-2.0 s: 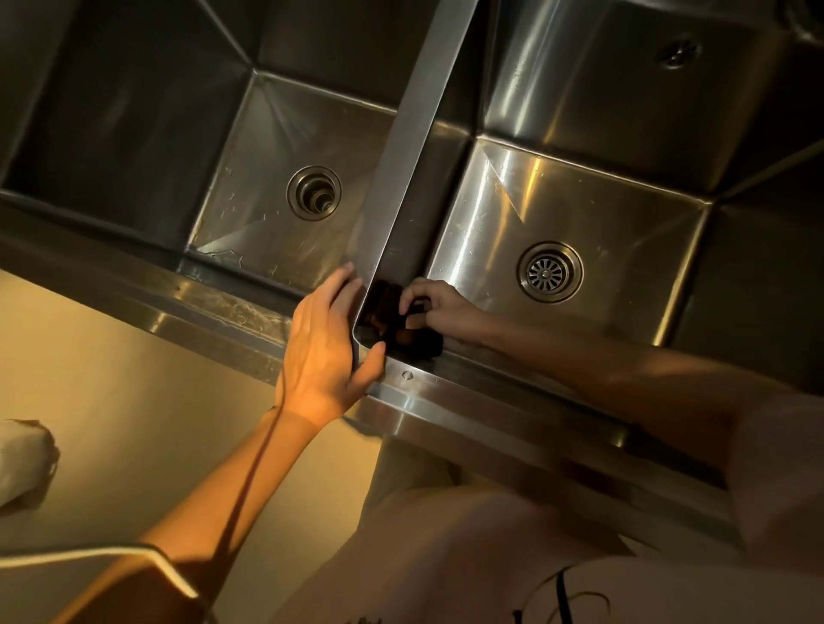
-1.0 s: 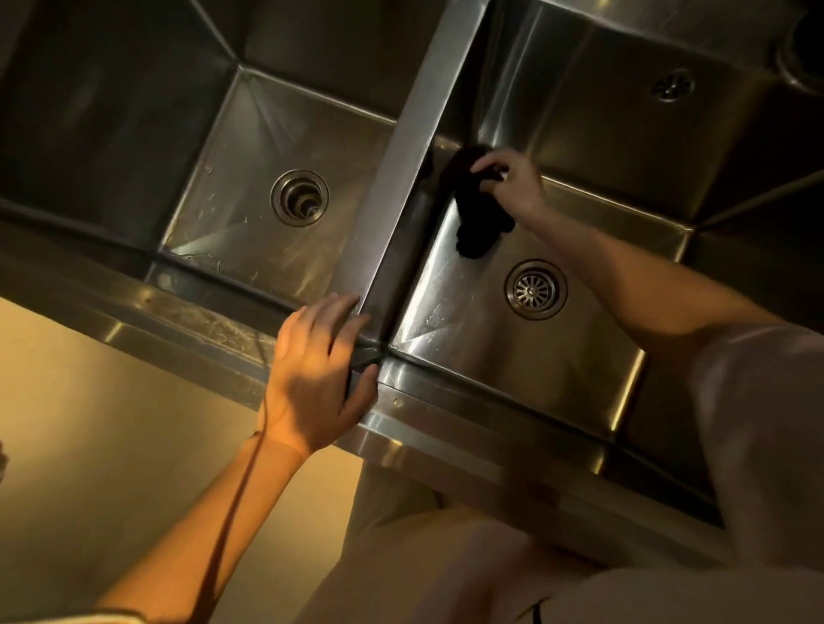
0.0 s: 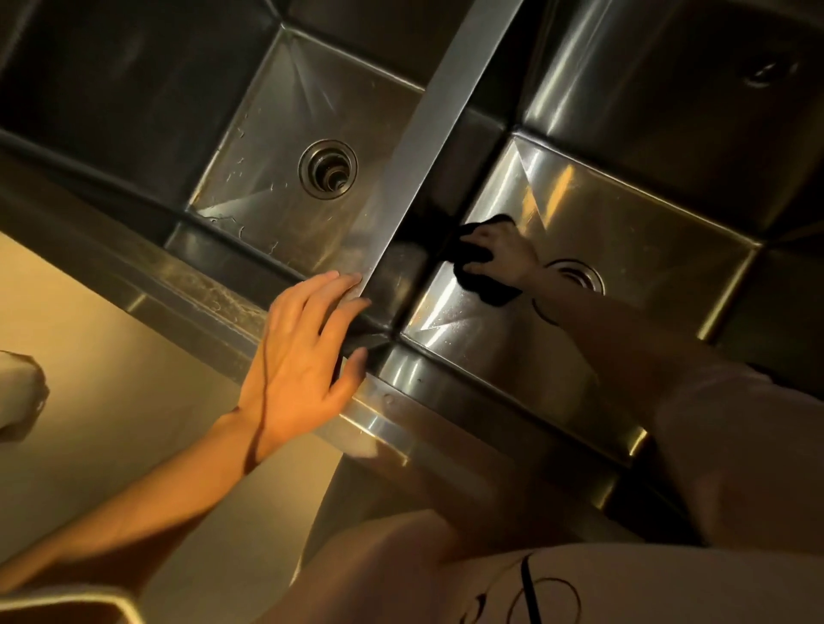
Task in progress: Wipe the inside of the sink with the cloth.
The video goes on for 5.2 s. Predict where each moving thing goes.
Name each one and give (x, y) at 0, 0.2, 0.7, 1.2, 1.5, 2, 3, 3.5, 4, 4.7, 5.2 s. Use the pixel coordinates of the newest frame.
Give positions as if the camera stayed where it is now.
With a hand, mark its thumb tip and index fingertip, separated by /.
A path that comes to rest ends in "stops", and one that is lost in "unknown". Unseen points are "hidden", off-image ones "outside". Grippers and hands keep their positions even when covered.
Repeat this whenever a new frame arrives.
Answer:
dark brown cloth: (483, 261) (460, 303) (439, 361) (416, 355) (420, 355) (439, 357) (475, 380) (487, 400) (498, 399) (529, 406) (557, 437)
left hand: (366, 337)/(360, 298) (367, 336)/(361, 297) (370, 340)/(361, 299) (375, 343)/(363, 288) (360, 341)/(360, 288) (356, 342)/(359, 289) (359, 354)/(359, 304) (373, 356)/(362, 313) (364, 348)/(359, 305) (479, 409)/(475, 367) (533, 418)/(524, 394)
right hand: (465, 269)/(464, 239) (449, 323)/(438, 282) (431, 348)/(403, 327) (430, 370)/(387, 332) (435, 363)/(399, 325) (435, 353)/(408, 333) (483, 380)/(453, 358) (504, 419)/(458, 384) (508, 411)/(478, 387) (544, 416)/(513, 389) (569, 441)/(524, 409)

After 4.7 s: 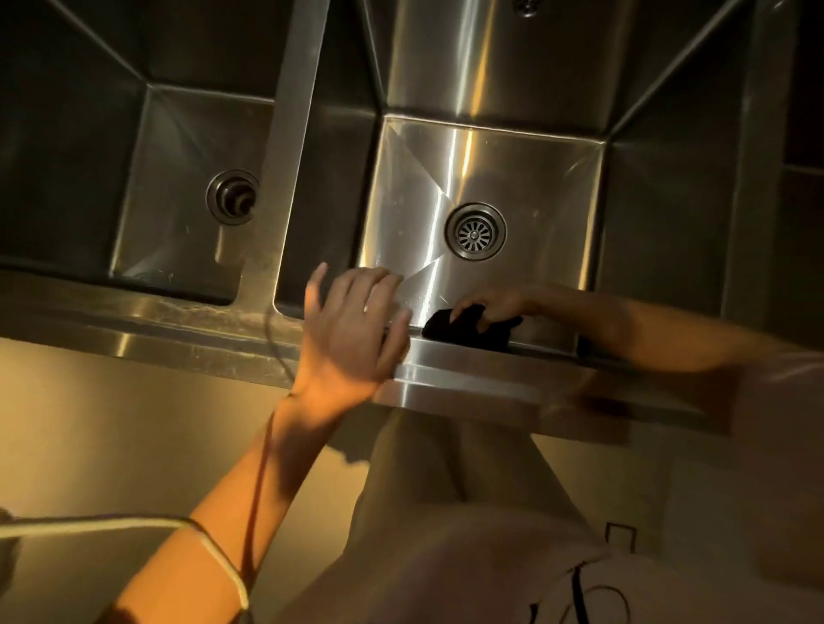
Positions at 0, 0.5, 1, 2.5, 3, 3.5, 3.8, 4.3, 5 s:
dark brown cloth: (471, 328) (490, 331) (488, 336) (554, 344) (574, 346) (605, 349) (633, 348) (571, 344) (490, 332)
left hand: (401, 307)/(392, 283) (452, 307)/(444, 298) (452, 307)/(451, 301) (457, 308)/(453, 308) (452, 310)/(447, 310) (452, 310)/(447, 307) (453, 311)/(449, 313) (436, 301)/(433, 298) (402, 296)/(403, 292)
right hand: (485, 330)/(455, 320) (499, 329)/(457, 319) (505, 338)/(471, 327) (574, 339)/(531, 339) (594, 332)/(554, 344) (578, 338)/(565, 338) (647, 344)/(597, 352) (583, 333)/(538, 335) (506, 323)/(461, 329)

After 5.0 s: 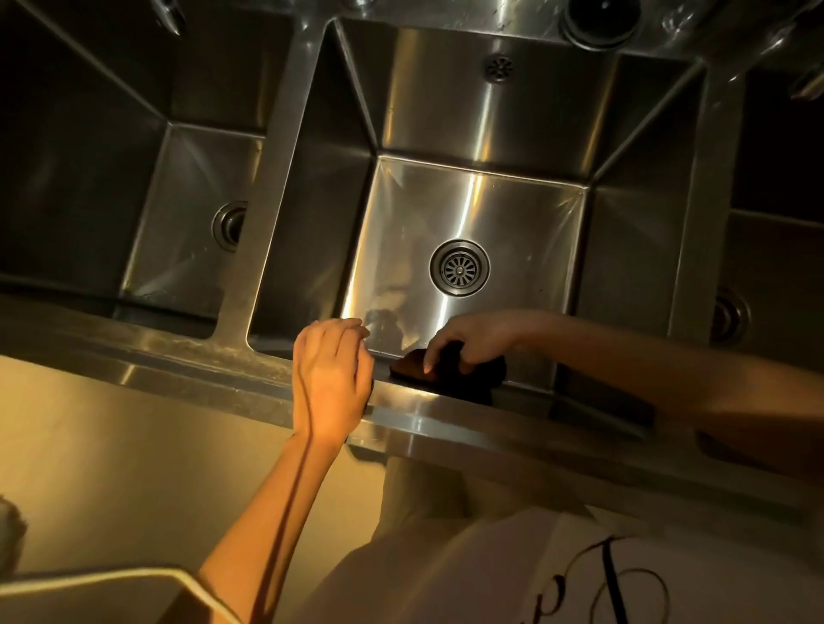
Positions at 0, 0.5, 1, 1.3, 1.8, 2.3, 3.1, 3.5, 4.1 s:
dark brown cloth: (451, 373) (441, 330) (408, 246) (449, 249) (471, 215) (514, 189) (550, 209) (572, 196) (573, 176)
left hand: (361, 340)/(366, 334) (335, 271)/(347, 257) (335, 177)/(350, 172) (342, 201)/(354, 200) (348, 137)/(363, 141) (354, 145)/(368, 154) (358, 156)/(376, 163) (362, 155)/(373, 162) (358, 152)/(369, 156)
right hand: (465, 366)/(424, 369) (452, 341)/(430, 304) (412, 274)/(435, 226) (448, 267)/(482, 230) (472, 232)/(512, 211) (534, 194)/(564, 192) (551, 204)/(566, 215) (577, 183)/(588, 200) (577, 160)/(596, 185)

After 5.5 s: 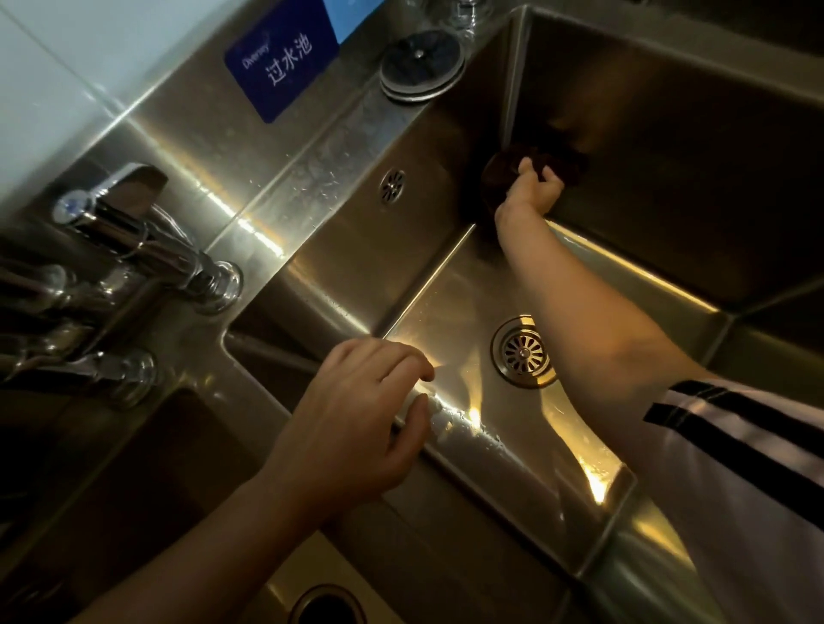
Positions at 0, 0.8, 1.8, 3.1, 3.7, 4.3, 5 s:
dark brown cloth: (512, 178) (538, 168) (613, 64) (560, 79) (555, 214) (620, 162) (580, 225)
right hand: (516, 165)/(533, 168) (550, 149)/(568, 153) (641, 27)/(677, 29) (581, 44)/(606, 62) (563, 196)/(580, 202) (636, 138)/(661, 140) (591, 205)/(606, 216)

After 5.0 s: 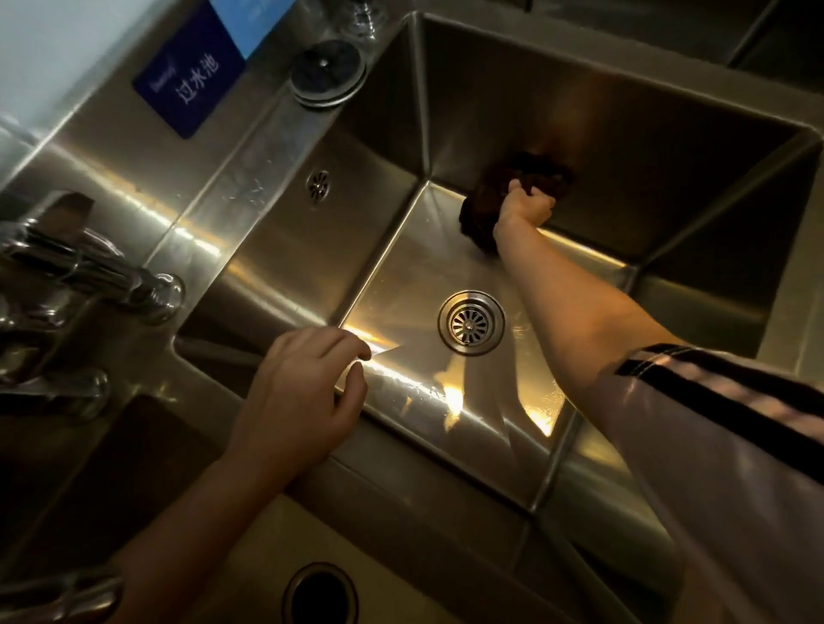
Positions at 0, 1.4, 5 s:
dark brown cloth: (502, 202) (516, 215) (590, 250)
right hand: (508, 182)/(524, 192) (530, 198)/(544, 204) (601, 245)/(631, 245)

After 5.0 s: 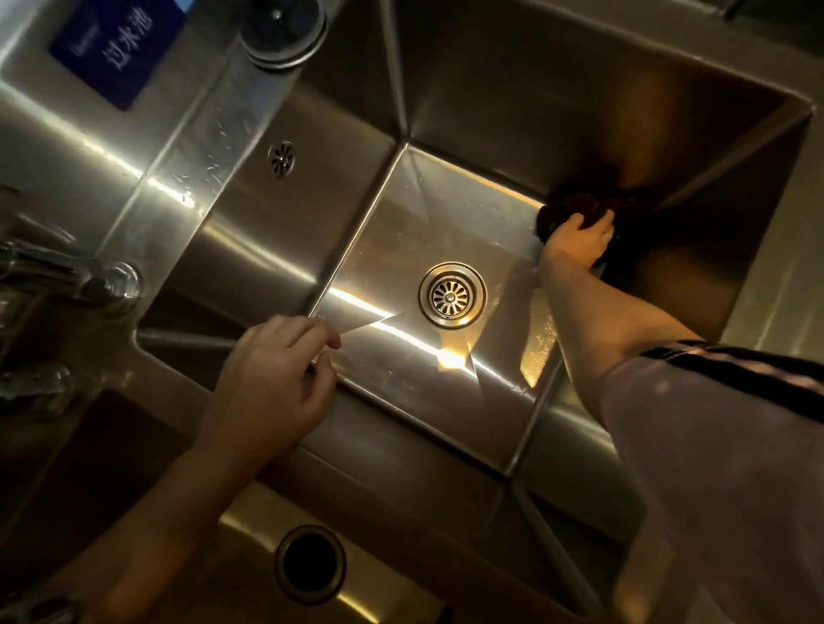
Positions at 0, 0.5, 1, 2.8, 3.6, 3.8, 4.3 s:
dark brown cloth: (572, 221) (436, 191) (387, 244) (528, 265) (394, 295) (416, 348) (471, 401)
left hand: (327, 354)/(335, 348) (316, 348)/(325, 340) (315, 342)/(321, 336) (319, 352)/(323, 353) (316, 350)/(319, 352) (315, 350)/(318, 351) (323, 357)/(319, 350)
right hand: (582, 217)/(613, 217) (427, 193)/(438, 163) (377, 251)/(367, 218) (541, 242)/(576, 244) (386, 305)/(369, 288) (424, 359)/(399, 348) (487, 392)/(453, 388)

